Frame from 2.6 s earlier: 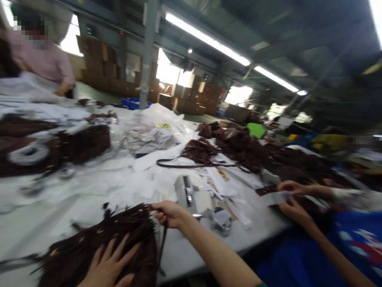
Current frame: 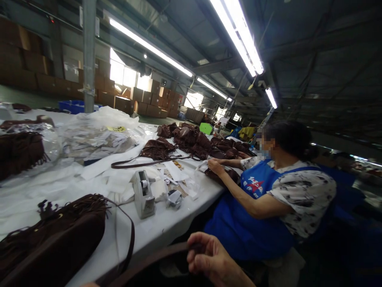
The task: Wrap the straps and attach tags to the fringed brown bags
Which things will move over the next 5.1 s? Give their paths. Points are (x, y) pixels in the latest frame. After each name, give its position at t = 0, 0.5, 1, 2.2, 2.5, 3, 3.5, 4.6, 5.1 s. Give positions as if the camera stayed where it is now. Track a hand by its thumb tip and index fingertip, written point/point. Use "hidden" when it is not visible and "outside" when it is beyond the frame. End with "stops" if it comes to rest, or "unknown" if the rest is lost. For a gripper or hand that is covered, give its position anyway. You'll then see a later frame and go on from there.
fringed brown bag with strap: (57, 243) (36, 253) (37, 239) (64, 227) (60, 231) (58, 231) (84, 215) (56, 240) (55, 236)
long translucent white strap sleeve: hidden hidden hidden hidden hidden hidden hidden (83, 145) outside
right hand: (195, 257)/(189, 240) (161, 219)/(156, 218) (116, 187)/(118, 188) (100, 201)/(94, 206) (100, 201)/(93, 207) (102, 197)/(95, 203) (101, 197)/(94, 204) (100, 195)/(93, 202) (98, 188)/(96, 195)

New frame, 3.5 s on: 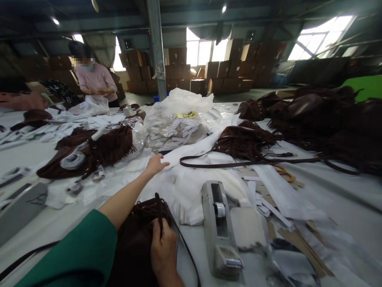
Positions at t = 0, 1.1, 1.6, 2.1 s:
fringed brown bag with strap: (137, 243) (109, 268) (109, 261) outside
long translucent white strap sleeve: hidden (143, 146) outside hidden
left hand: (179, 156)/(175, 152) (96, 165)/(92, 180) unknown
right hand: (157, 220)/(151, 225) (156, 219)/(151, 222) (148, 216)/(151, 218) unknown

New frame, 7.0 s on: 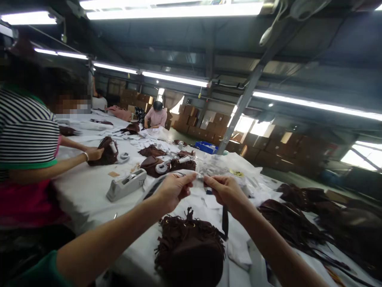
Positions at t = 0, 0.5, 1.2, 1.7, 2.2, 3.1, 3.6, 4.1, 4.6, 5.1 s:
fringed brown bag with strap: (191, 251) (199, 250) (207, 247) (211, 250) (208, 254) (205, 251) (204, 248) (203, 259) (195, 261) (191, 255)
long translucent white strap sleeve: (158, 183) (194, 182) (180, 192) (190, 232) (176, 268) (179, 221) (172, 214) (180, 225) (176, 230) (180, 228)
left hand: (197, 170)/(189, 178) (198, 180)/(192, 186) (211, 195)/(204, 205) outside/(154, 284) (115, 261)/(125, 246) (210, 205)/(197, 209) (200, 214)/(188, 214) (209, 227)/(195, 228) (209, 231)/(197, 231) (209, 227)/(196, 227)
right hand: (204, 175)/(208, 188) (210, 188)/(208, 199) (206, 189)/(204, 199) (228, 206)/(235, 222) (192, 240)/(204, 255) (214, 206)/(215, 222) (225, 215)/(225, 229) (208, 227)/(209, 238) (209, 229)/(213, 246) (214, 243)/(209, 243)

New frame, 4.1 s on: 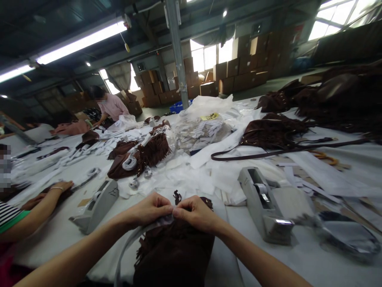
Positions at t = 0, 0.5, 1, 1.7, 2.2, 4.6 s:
fringed brown bag with strap: (176, 254) (171, 259) (168, 251) (174, 254) (177, 262) (183, 259)
long translucent white strap sleeve: (131, 238) (134, 242) (138, 237) (130, 229) (146, 238) outside
left hand: (176, 208)/(164, 218) (180, 211)/(167, 219) (179, 206)/(168, 212) (169, 192)/(160, 198) (183, 214)/(170, 220) outside
right hand: (175, 209)/(183, 218) (182, 206)/(194, 219) (197, 213)/(194, 214) (195, 208)/(194, 219) (182, 213)/(187, 223) (190, 199)/(193, 199)

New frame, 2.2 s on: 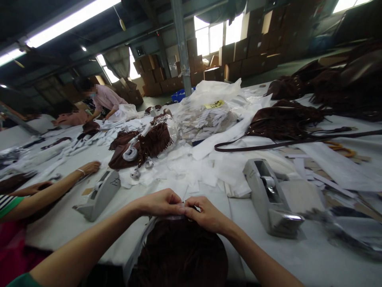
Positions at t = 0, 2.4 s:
fringed brown bag with strap: (179, 255) (185, 247)
long translucent white strap sleeve: (146, 231) outside
left hand: (185, 208)/(172, 213) outside
right hand: (184, 206)/(189, 216) (193, 190)/(195, 190)

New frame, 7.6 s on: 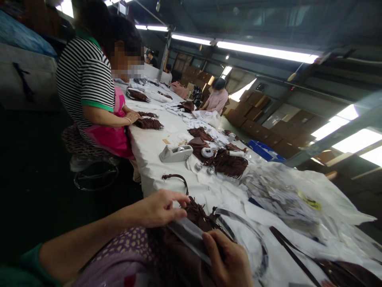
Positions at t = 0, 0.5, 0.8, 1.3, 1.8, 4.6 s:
fringed brown bag with strap: (194, 249) (191, 250) (192, 253) (193, 258) (194, 258) (183, 256)
long translucent white strap sleeve: (191, 238) (199, 216) (201, 218) (193, 223) (185, 230) (203, 227)
left hand: (183, 213)/(185, 205) (193, 189)/(186, 201) (189, 202)/(192, 212) (198, 222)/(195, 224) (189, 212)/(185, 220) (192, 184)/(202, 201)
right hand: (208, 234)/(205, 249) (194, 231)/(194, 230) (202, 221)/(198, 218) (191, 223)/(189, 219) (193, 224)/(187, 221) (196, 237)/(202, 228)

